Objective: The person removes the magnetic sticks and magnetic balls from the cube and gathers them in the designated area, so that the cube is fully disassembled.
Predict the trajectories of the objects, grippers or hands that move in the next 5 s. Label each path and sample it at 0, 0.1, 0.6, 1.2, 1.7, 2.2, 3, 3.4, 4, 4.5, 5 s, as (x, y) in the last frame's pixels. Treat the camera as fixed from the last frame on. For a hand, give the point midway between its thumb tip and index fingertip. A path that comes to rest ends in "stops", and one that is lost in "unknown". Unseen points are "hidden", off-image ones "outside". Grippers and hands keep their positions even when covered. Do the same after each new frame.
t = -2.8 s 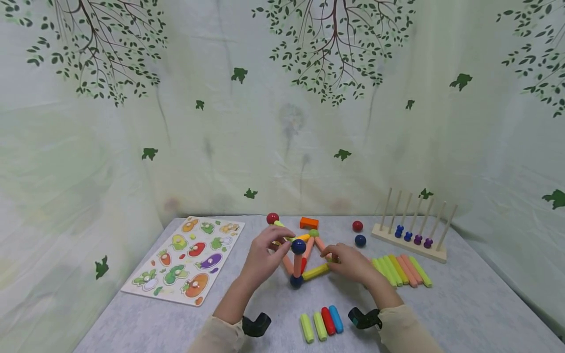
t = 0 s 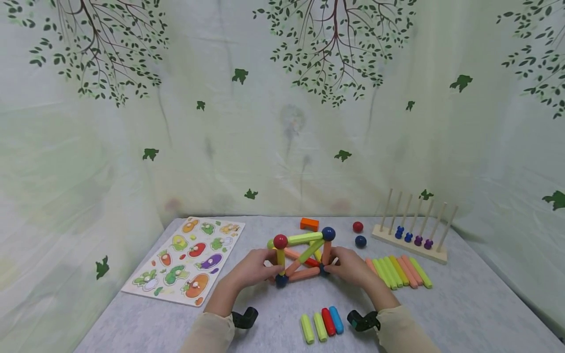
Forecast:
dark blue magnetic ball: (328, 233) (328, 234) (325, 237) (324, 239) (323, 237) (323, 237) (324, 233) (332, 230) (369, 241) stops
left hand: (276, 268) (275, 268) (271, 262) (278, 242) stops
right hand: (315, 265) (315, 265) (311, 265) (310, 239) (309, 237) (311, 235) (312, 232) (317, 229) (356, 241) (370, 240) (350, 230)

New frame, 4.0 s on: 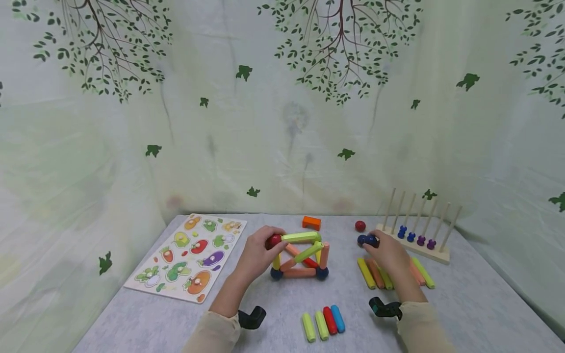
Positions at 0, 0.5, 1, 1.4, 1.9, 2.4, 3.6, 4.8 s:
long pink magnetic stick: (324, 256) (324, 256) (324, 256) (325, 255) (325, 254) (334, 253) (360, 272) hidden
right hand: (359, 240) (373, 239) (353, 229) (315, 253) (313, 254) (323, 251) (341, 258) (306, 252)

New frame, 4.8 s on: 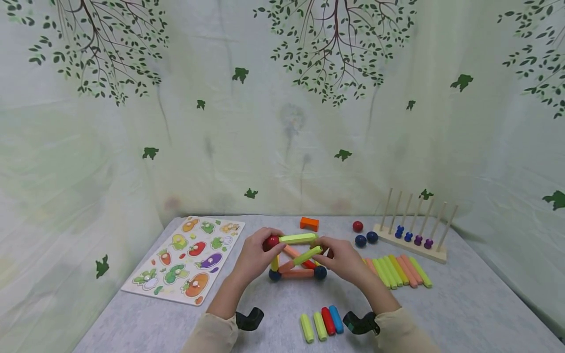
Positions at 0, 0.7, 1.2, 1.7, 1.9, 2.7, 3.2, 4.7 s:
short green magnetic stick: (307, 255) (312, 252) (337, 247) (353, 270) (354, 274) (363, 275) stops
long green magnetic stick: (298, 238) (297, 239) (297, 239) (297, 239) (297, 239) (297, 239) (298, 239) (314, 237)
right hand: (303, 253) (307, 252) (326, 240) (335, 254) (335, 258) (344, 264) (323, 242) (312, 234)

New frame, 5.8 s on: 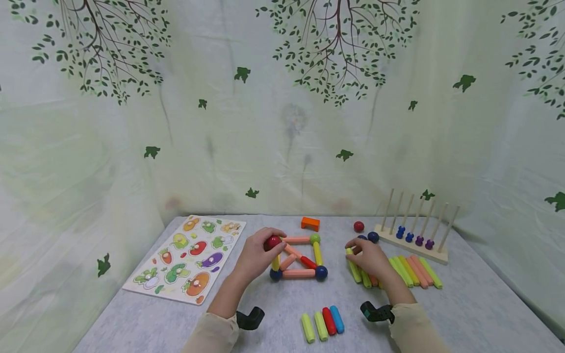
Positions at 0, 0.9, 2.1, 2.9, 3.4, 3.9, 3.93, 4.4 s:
short pink magnetic stick: (288, 262) (288, 262) (288, 268) (302, 281) (335, 288) (333, 286) (333, 286) (343, 302)
right hand: (337, 251) (329, 252) (275, 271) (290, 285) (322, 285) (320, 283) (320, 284) (329, 292)

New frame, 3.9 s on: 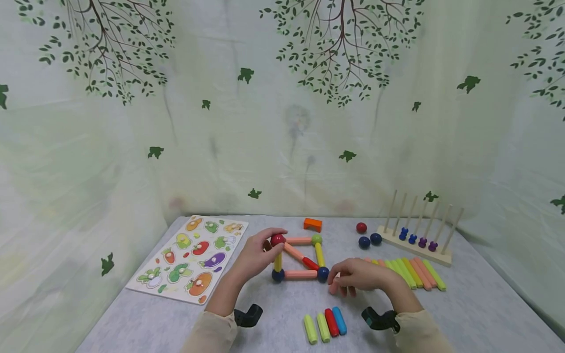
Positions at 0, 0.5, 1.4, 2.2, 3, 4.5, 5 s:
short pink magnetic stick: (335, 287) (346, 304) (346, 315) stops
red magnetic ball: (277, 240) (277, 240) (277, 241) (285, 247) (298, 253) (383, 244) (376, 246)
long yellow magnetic stick: (278, 261) (278, 261) (278, 262) (281, 264) (289, 263) stops
left hand: (277, 239) (277, 239) (278, 240) (283, 253) (287, 254) stops
right hand: (323, 285) (332, 294) (328, 294) (288, 247) (287, 253) (374, 245) (372, 246)

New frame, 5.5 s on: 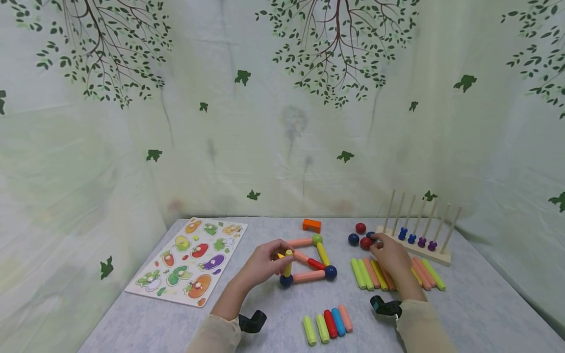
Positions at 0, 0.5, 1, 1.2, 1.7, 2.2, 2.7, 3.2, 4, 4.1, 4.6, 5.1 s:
magnetic stick and ball frame: (305, 261) (305, 260) (304, 260) (302, 259) (291, 258) (291, 258) (292, 260) (294, 261) (299, 260) stops
long yellow magnetic stick: (288, 264) (288, 263) (288, 263) (290, 263) (296, 266) (304, 265) (303, 266) (319, 259) (330, 253) (331, 253) (341, 252) (346, 252)
left hand: (287, 255) (285, 263) (283, 270) (283, 273) (287, 276) (291, 273) (279, 266) (281, 275) (279, 280) stops
right hand: (363, 243) (335, 249) (319, 269) (319, 266) (312, 261) (307, 264) (293, 276) (306, 269) (319, 253) (321, 251) (334, 250) (337, 249)

